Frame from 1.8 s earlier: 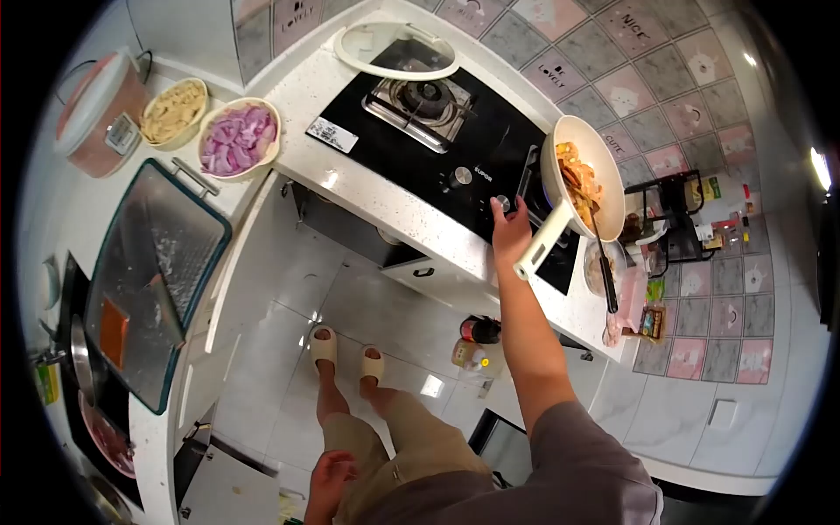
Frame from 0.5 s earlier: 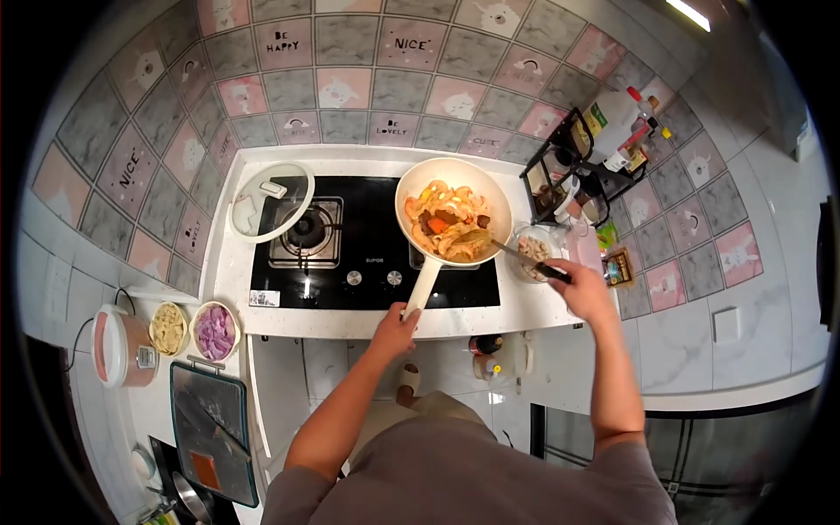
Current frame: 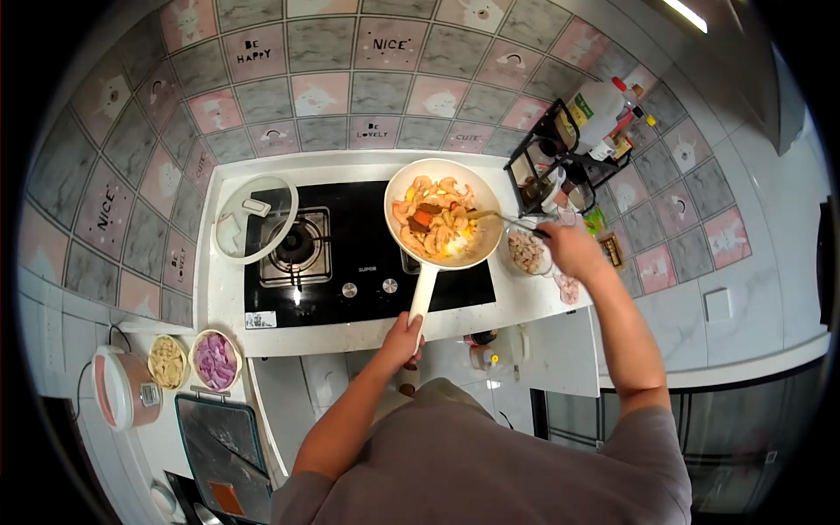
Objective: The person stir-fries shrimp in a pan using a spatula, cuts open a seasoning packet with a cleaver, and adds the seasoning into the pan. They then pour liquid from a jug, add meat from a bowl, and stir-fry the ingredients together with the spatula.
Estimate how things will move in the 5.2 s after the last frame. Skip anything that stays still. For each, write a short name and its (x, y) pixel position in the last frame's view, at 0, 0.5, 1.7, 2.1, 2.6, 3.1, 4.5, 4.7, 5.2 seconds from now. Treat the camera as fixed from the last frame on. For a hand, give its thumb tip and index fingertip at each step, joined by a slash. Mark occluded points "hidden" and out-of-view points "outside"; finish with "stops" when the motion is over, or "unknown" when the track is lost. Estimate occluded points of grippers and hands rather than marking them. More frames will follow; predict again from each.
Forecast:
slotted spatula with black handle: (504, 219) (489, 224) (487, 237) (463, 244) (487, 222) (507, 247) (480, 243) (501, 263) (464, 238)
right hand: (547, 242)/(544, 232) (513, 231)/(516, 237) (530, 271)/(522, 254) (501, 276)/(494, 259) (513, 254)/(509, 238) (544, 273)/(537, 260) (512, 277)/(508, 259) (538, 297)/(531, 281) (491, 274)/(488, 255)

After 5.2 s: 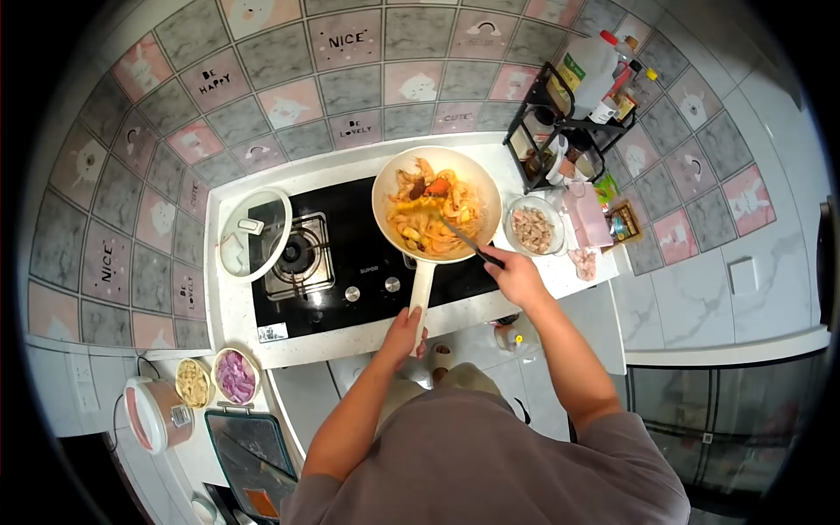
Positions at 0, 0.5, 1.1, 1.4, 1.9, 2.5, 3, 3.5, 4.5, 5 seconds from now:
slotted spatula with black handle: (455, 231) (486, 216) (491, 243) (473, 211) (503, 245) (499, 237) (463, 247) (499, 216) (498, 204) (482, 201)
left hand: (417, 309)/(421, 319) (419, 308)/(425, 316) (419, 308)/(424, 317) (420, 308)/(424, 317) (419, 308)/(424, 317) (414, 304)/(411, 304) (400, 292)/(387, 280) (419, 311)/(434, 315) stops
right hand: (488, 266)/(483, 245) (516, 246)/(513, 232) (528, 269)/(521, 255) (497, 241)/(496, 223) (545, 276)/(535, 260) (525, 268)/(523, 250) (464, 311)/(479, 281) (550, 236)/(538, 220) (533, 192)/(533, 191) (512, 177)/(517, 174)

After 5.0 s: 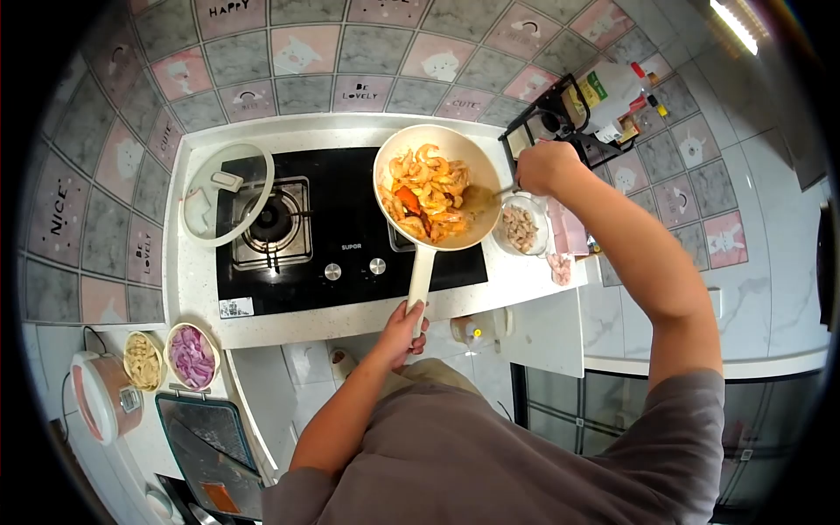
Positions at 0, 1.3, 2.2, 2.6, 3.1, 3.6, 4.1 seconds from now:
slotted spatula with black handle: (499, 194) (482, 219) (493, 229) (488, 191) (477, 213) (442, 224) (465, 265)
left hand: (420, 303)/(428, 306) (418, 306)/(424, 311) (411, 321)/(415, 322) (410, 323)/(414, 322) (391, 334)/(395, 330) (322, 435)/(316, 425) (236, 506)/(209, 507)
right hand: (536, 177)/(538, 175) (521, 252)/(519, 239) (550, 241)/(543, 233) (546, 211)/(540, 200) (531, 247)/(524, 230) (462, 291)/(443, 262) (233, 483)/(216, 469)

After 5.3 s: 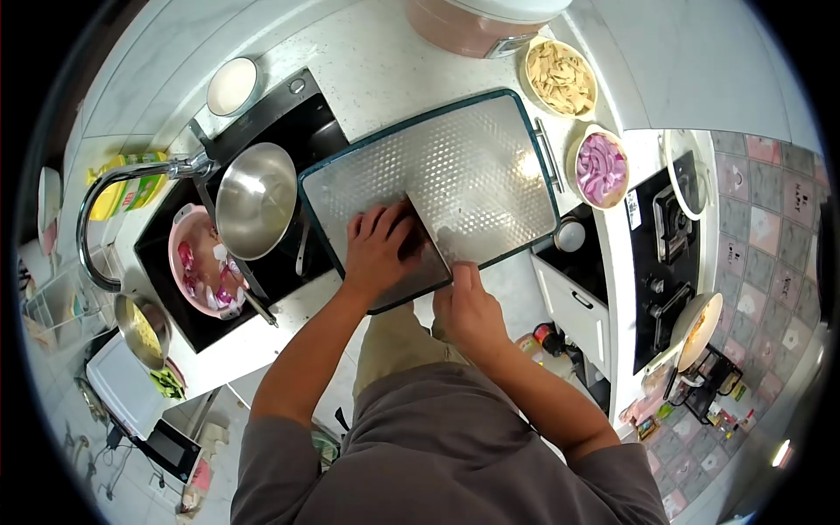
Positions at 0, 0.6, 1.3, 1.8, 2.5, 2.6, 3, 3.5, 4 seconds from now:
steel cleaver: (430, 240) (425, 238) (421, 229) (431, 152) (475, 177) stops
clear packet of red-brown seasoning: (404, 238) (401, 235) (401, 230) (404, 226) (407, 232) (409, 233) (417, 247) (554, 273) (543, 329)
left hand: (418, 248)/(412, 215) (416, 249)/(411, 216) (415, 245)/(411, 216) (417, 243)/(406, 211) (419, 255)/(412, 216) (417, 256)/(407, 217) (413, 222)/(408, 216) (558, 240)/(553, 234) (532, 329)/(521, 287)
right hand: (449, 295)/(453, 270) (443, 299)/(449, 263) (440, 287)/(436, 258) (461, 196)/(461, 168) (425, 208)/(423, 209) (422, 207)/(417, 208) (429, 207)/(422, 210) (613, 266)/(602, 258) (606, 347)/(602, 348)

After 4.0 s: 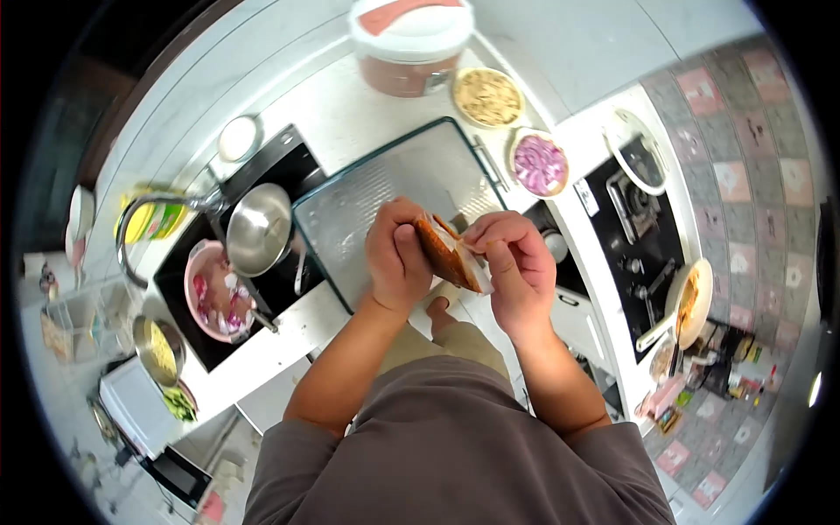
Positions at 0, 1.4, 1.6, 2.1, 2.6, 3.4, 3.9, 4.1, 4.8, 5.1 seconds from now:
clear packet of red-brown seasoning: (448, 253) (308, 255) (301, 261) (309, 261) (318, 266) (583, 294) (708, 340) (708, 340) (709, 318) (702, 322)
clear plastic strip: hidden hidden hidden hidden hidden hidden hidden hidden (730, 319) (712, 328)
left hand: (408, 225)/(418, 219) (275, 238)/(285, 232) (267, 247)/(277, 240) (277, 244)/(288, 240) (285, 247)/(299, 245) (593, 263)/(579, 262) (724, 321)/(715, 320) (714, 340)/(713, 330) (715, 319)/(711, 312) (717, 322)/(712, 318)
right hand: (489, 246)/(482, 244) (386, 235)/(382, 217) (380, 235)/(380, 224) (380, 237)/(380, 229) (384, 240)/(383, 229) (708, 326)/(711, 321) (693, 348)/(698, 338) (706, 352)/(704, 344) (728, 318)/(724, 316) (717, 330)/(718, 329)

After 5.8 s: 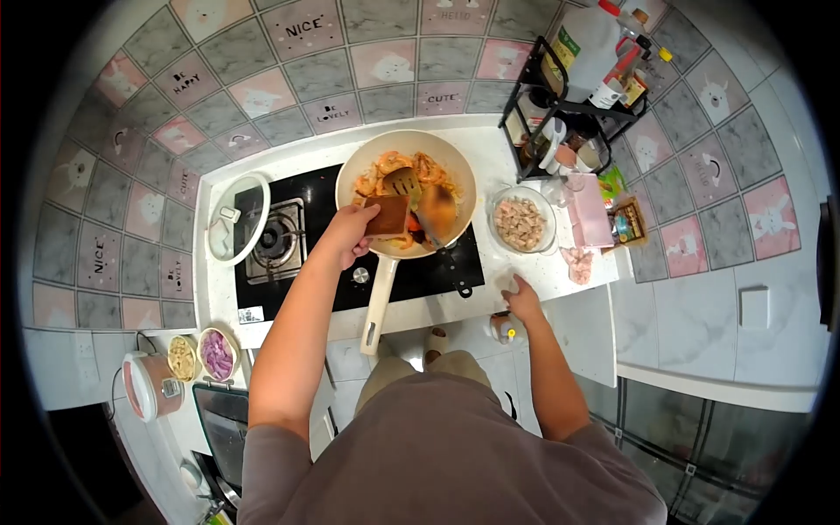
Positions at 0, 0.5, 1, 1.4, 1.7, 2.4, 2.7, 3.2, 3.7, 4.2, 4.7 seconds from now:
clear packet of red-brown seasoning: (386, 217) (394, 200) (395, 162) (414, 167) (406, 180) (407, 173) (402, 168) (406, 174) (406, 176) (402, 181) (401, 172)
left hand: (376, 206)/(377, 216) (384, 190)/(391, 201) (382, 171)/(368, 174) (397, 176)/(384, 169) (398, 188)/(396, 173) (399, 165)/(397, 158) (398, 159)/(390, 160) (385, 153)/(401, 155) (385, 152)/(387, 149) (403, 165)/(398, 163) (396, 162)/(389, 160)
right hand: (508, 289)/(510, 277) (411, 206)/(399, 188) (405, 160)/(410, 151) (418, 163)/(422, 157) (422, 158)/(416, 164) (416, 144)/(414, 148) (403, 147)/(404, 143) (420, 146)/(414, 150) (420, 140)/(414, 142) (404, 152)/(400, 152) (411, 151)/(409, 151)

